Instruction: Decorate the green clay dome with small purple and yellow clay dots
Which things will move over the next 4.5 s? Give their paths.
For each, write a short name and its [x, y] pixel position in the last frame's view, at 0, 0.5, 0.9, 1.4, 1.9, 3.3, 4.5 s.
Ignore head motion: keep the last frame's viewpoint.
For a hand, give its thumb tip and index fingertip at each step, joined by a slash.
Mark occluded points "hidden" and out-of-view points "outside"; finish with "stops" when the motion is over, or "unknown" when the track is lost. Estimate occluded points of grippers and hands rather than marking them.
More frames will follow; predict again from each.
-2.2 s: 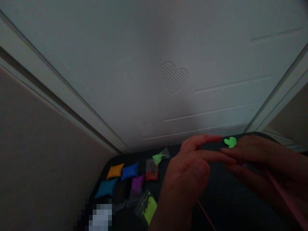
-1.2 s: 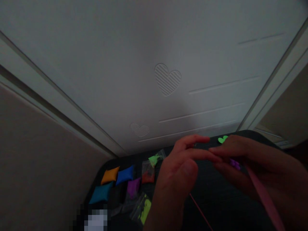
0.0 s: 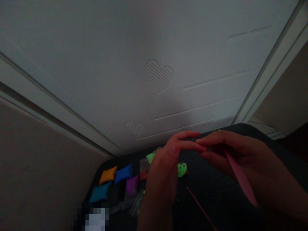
pink plastic clay knife: [239, 175] [232, 183] [246, 189] [246, 189] [245, 189] hidden [219, 170]
left hand: [180, 144]/[208, 151] [197, 159]/[202, 158] [183, 144]/[186, 145] [172, 141]/[176, 143] [171, 140]/[176, 141] [173, 141]/[176, 141] [211, 155]/[213, 154]
right hand: [202, 160]/[196, 149] [199, 167]/[199, 157] [201, 166]/[203, 154] [200, 164]/[202, 157] [200, 165]/[202, 159] [198, 146]/[196, 139] [217, 166]/[217, 156]

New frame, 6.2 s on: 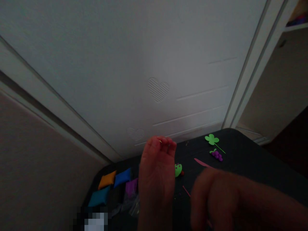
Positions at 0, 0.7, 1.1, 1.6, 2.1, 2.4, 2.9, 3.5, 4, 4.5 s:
left hand: [157, 140]/[159, 141] [201, 149]/[202, 145] [197, 148]/[200, 141] [204, 149]/[206, 145] [201, 149]/[204, 145] [202, 149]/[203, 143] [196, 146]/[193, 143] [187, 142]/[190, 140] [192, 146]/[192, 143] [202, 150]/[200, 144]
right hand: [238, 221]/[225, 209] [200, 148]/[201, 148] [205, 148]/[205, 147] [206, 150]/[205, 149] [204, 150]/[201, 150] [203, 147]/[203, 143] [208, 146]/[206, 141] [207, 146]/[204, 143] [205, 147]/[200, 143] [204, 149]/[200, 143]

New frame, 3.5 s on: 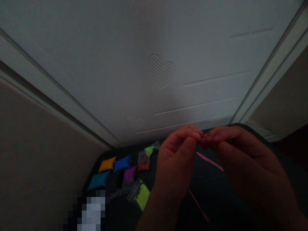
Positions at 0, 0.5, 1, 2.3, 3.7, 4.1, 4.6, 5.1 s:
pink plastic clay knife: [216, 166] [216, 166] [216, 166] [216, 166] [204, 168] [207, 178] [202, 187] [203, 188]
left hand: [193, 139]/[198, 138] [201, 146]/[201, 142] [214, 152]/[213, 145] [198, 210]/[203, 205] [196, 211]/[200, 203] [197, 213]/[200, 207] stops
right hand: [220, 148]/[217, 142] [218, 149]/[212, 144] [216, 151]/[211, 143] [207, 186]/[204, 185] [218, 172]/[220, 171] [227, 191]/[223, 178] [226, 211]/[215, 190] [225, 210]/[215, 191]

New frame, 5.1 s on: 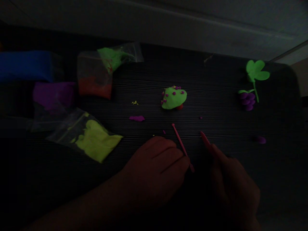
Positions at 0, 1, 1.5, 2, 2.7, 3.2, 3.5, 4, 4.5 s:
pink plastic clay knife: [211, 149] [216, 147] [216, 151] [201, 159] [197, 158] [225, 133] [244, 148] hidden hidden
small purple clay dot: [201, 117] [201, 117] [201, 117] [201, 117] [201, 117] [201, 117] [214, 115] hidden hidden
tiny yellow clay bit: [200, 137] [200, 137] [193, 142] [185, 148] hidden hidden hidden hidden hidden
left hand: [182, 170]/[189, 165] [182, 168]/[188, 165] [180, 163]/[190, 159] [186, 161]/[190, 149] [181, 156]/[188, 153] [179, 154]/[185, 150] [181, 154]/[184, 150] unknown
right hand: [214, 164]/[212, 145] [218, 163]/[218, 143] [224, 170]/[224, 159] [208, 174]/[203, 171] [203, 174]/[200, 172] [227, 145]/[228, 135] [198, 122]/[200, 114] unknown

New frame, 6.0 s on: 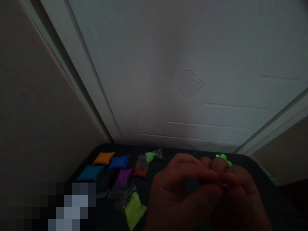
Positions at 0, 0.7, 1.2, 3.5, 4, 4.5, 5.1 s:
small purple clay dot: [228, 186] [214, 177] [212, 178] hidden hidden [214, 182] hidden
left hand: [222, 195]/[221, 181] [216, 179]/[214, 173] [213, 180]/[213, 179] unknown
right hand: [233, 193]/[225, 181] [220, 186]/[220, 178] [212, 184]/[213, 174] [225, 204]/[221, 188] [223, 196]/[219, 188] [218, 190]/[217, 183] [211, 183]/[212, 175]

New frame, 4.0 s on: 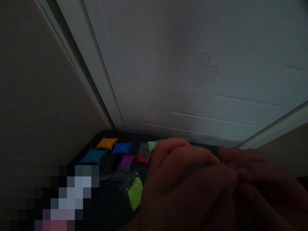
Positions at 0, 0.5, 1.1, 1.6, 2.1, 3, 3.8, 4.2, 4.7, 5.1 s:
small purple clay dot: hidden [232, 173] hidden hidden hidden [234, 177] [230, 174] [233, 176] [235, 179] [236, 177]
right hand: [240, 188]/[239, 180] [232, 182]/[235, 174] [224, 174]/[228, 167] [258, 181]/[255, 179] [266, 174]/[268, 185] [254, 173]/[249, 179] [245, 172]/[238, 172] [251, 178]/[247, 174] [254, 178]/[241, 174] [244, 179]/[240, 167]

